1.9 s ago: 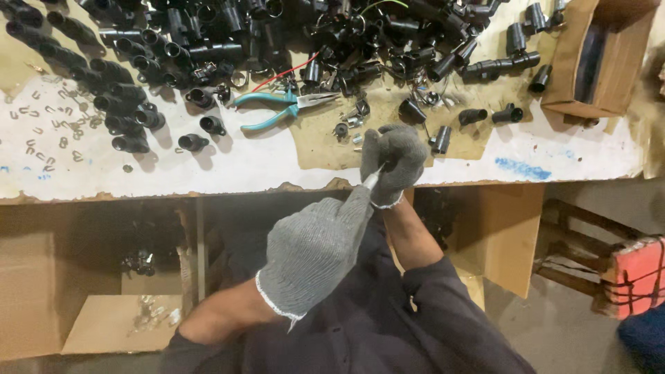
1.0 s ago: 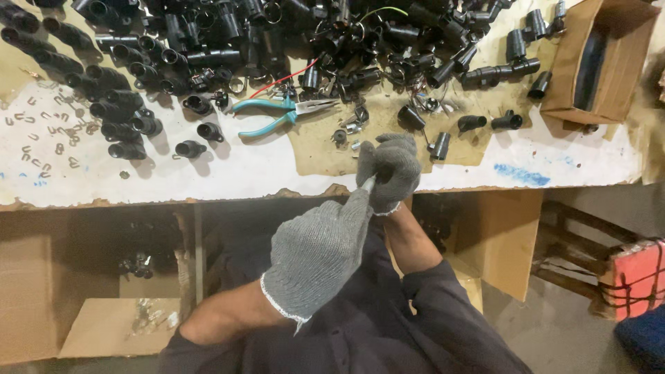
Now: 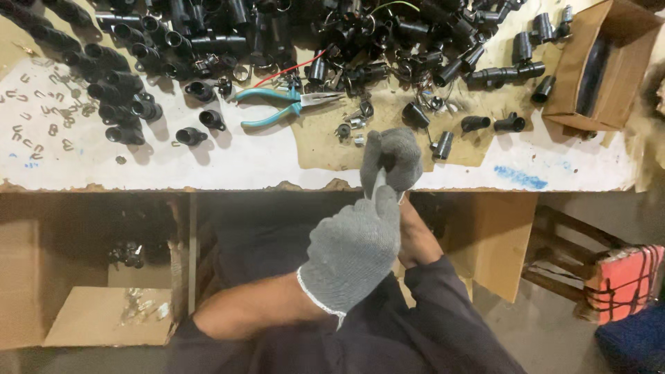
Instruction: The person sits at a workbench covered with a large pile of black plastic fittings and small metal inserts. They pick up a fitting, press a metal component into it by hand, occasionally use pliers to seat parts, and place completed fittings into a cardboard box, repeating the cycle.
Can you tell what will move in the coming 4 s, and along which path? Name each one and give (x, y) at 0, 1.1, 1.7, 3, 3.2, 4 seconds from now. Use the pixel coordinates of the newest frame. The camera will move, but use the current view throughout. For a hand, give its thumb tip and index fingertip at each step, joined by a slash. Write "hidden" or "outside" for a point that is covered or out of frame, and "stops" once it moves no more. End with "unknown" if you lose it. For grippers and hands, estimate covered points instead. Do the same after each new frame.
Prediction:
black plastic tubular fitting: (387, 162) (390, 172) (389, 175) (386, 178) (386, 178) (392, 166)
left hand: (379, 218)/(382, 180) (366, 222)/(365, 190) (367, 217)/(368, 183) (367, 197)/(368, 187) (369, 192)/(371, 183) (373, 229)/(382, 195)
right hand: (373, 133)/(385, 144) (370, 143)/(386, 155) (369, 147)/(383, 160) (370, 149)/(384, 166) (365, 150)/(384, 165) (372, 135)/(384, 149)

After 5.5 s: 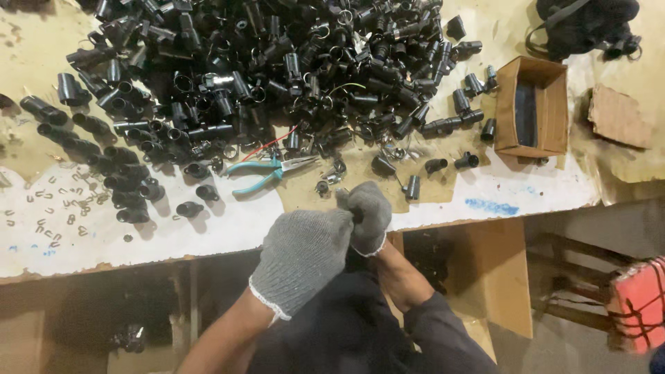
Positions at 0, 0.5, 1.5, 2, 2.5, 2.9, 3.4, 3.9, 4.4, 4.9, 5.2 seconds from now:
silver pointed pick tool: hidden (357, 227) (339, 201) (357, 214) (363, 216) (356, 218) (348, 217) (323, 193) (325, 192) (319, 204) (320, 203)
black plastic tubular fitting: (356, 214) (356, 202) (357, 190) (377, 192) (381, 205) (367, 205) (355, 205) (345, 177) (347, 175) (339, 191) (341, 188)
left hand: (347, 224)/(344, 228) (363, 254)/(361, 228) (333, 228)/(334, 208) (341, 253)/(351, 216) (351, 254)/(357, 216) (351, 235)/(347, 228) (346, 234)/(341, 228) (314, 205)/(311, 188) (317, 205)/(312, 192) (315, 211)/(302, 195) (318, 209)/(304, 194)
right hand: (336, 193)/(350, 204) (338, 182)/(351, 193) (358, 195)/(353, 172) (354, 170)/(366, 178) (360, 174)/(370, 190) (351, 179)/(363, 195) (340, 181)/(353, 198) (331, 162)/(343, 173) (334, 156)/(348, 169) (328, 180)/(335, 183) (328, 183)/(335, 185)

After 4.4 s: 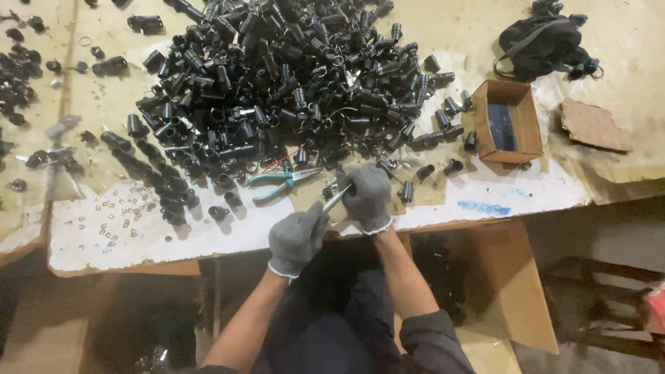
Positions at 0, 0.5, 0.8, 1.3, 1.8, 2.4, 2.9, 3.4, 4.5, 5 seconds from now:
silver pointed pick tool: (331, 203) (327, 215) (328, 214) (331, 214) (327, 213) (340, 206) (351, 206) (357, 209) (334, 200) (334, 204)
black plastic tubular fitting: (350, 188) (345, 203) (346, 201) (345, 201) (345, 200) (356, 189) (366, 189) (372, 193) (343, 186) (343, 188)
left hand: (325, 214)/(320, 202) (324, 221)/(312, 207) (326, 220)/(314, 207) (329, 225)/(321, 209) (329, 219)/(311, 206) (343, 216)/(327, 205) (344, 216)/(337, 208) (351, 222)/(343, 211) (331, 207)/(325, 200) (333, 210)/(322, 197)
right hand: (338, 173)/(351, 183) (334, 195)/(340, 197) (335, 198)/(340, 199) (333, 190)/(342, 195) (338, 201)/(337, 196) (338, 179)/(354, 190) (344, 178)/(362, 191) (349, 183)/(367, 194) (325, 177)/(339, 180) (326, 177)/(340, 183)

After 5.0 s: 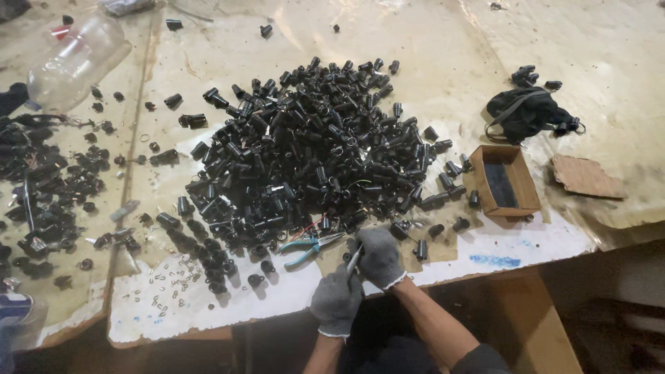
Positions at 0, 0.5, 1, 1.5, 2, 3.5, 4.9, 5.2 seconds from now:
silver pointed pick tool: (353, 263) (344, 261) (337, 264) (333, 265) (330, 260) (345, 261) stops
left hand: (353, 268)/(343, 256) (347, 265)/(337, 252) (341, 265)/(333, 251) (338, 264)/(328, 251) (335, 262)/(325, 249) (347, 267)/(339, 253) (351, 266)/(345, 252) (351, 268)/(344, 252)
right hand: (346, 240)/(358, 244) (353, 236)/(368, 248) (351, 240)/(366, 251) (347, 243)/(360, 252) (347, 247)/(355, 252) (350, 249)/(362, 255) stops

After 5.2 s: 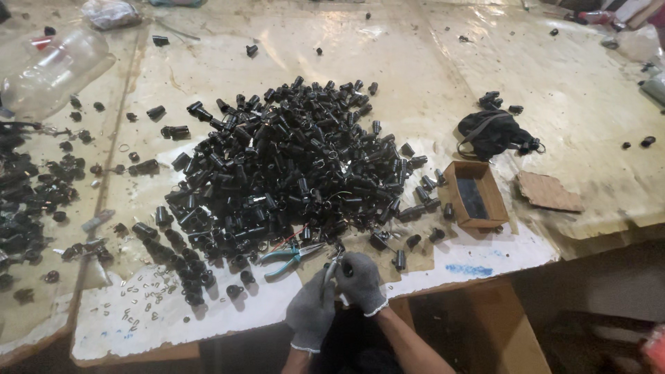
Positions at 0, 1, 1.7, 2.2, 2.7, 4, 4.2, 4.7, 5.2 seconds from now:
left hand: (332, 278)/(326, 262) (333, 275)/(326, 261) (332, 276)/(327, 261) (332, 274)/(326, 260) (328, 272)/(323, 259) (326, 272)/(322, 259) (329, 273)/(324, 260) (332, 273)/(323, 255) (329, 271)/(320, 250)
right hand: (333, 263)/(341, 263) (331, 262)/(341, 261) (331, 261)/(340, 262) (328, 262)/(337, 262) (326, 258)/(332, 259) (324, 258)/(332, 260) (325, 259)/(334, 259) (331, 254)/(340, 256) (327, 251)/(340, 257)

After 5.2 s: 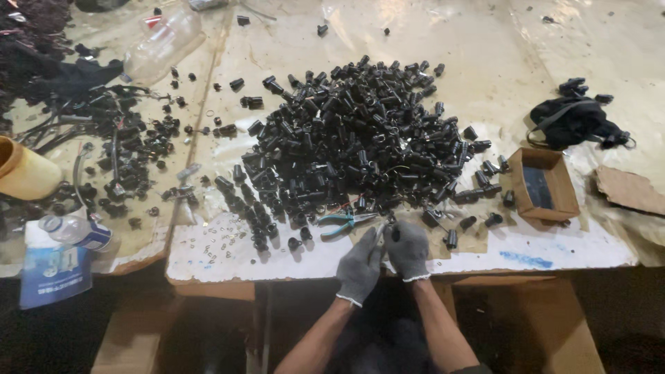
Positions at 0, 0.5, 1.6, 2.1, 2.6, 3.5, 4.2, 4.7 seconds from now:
silver pointed pick tool: (378, 237) (361, 242) (411, 293) (416, 285) (424, 284) hidden (413, 247) (425, 259)
black plastic tubular fitting: (395, 233) (400, 247) (433, 279) (432, 277) (436, 279) (431, 268) (426, 244) (442, 257)
left hand: (382, 240)/(375, 219) (362, 245)/(357, 235) (409, 304)/(403, 293) (405, 315)/(406, 286) (416, 318)/(413, 295) (420, 292)/(419, 274) (412, 254)/(409, 255) (418, 282)/(417, 268)
right hand: (380, 222)/(392, 230) (380, 234)/(395, 241) (415, 258)/(425, 259) (413, 259)/(426, 256) (414, 274)/(426, 260) (417, 251)/(423, 256) (410, 235)/(420, 235) (424, 237)/(437, 241)

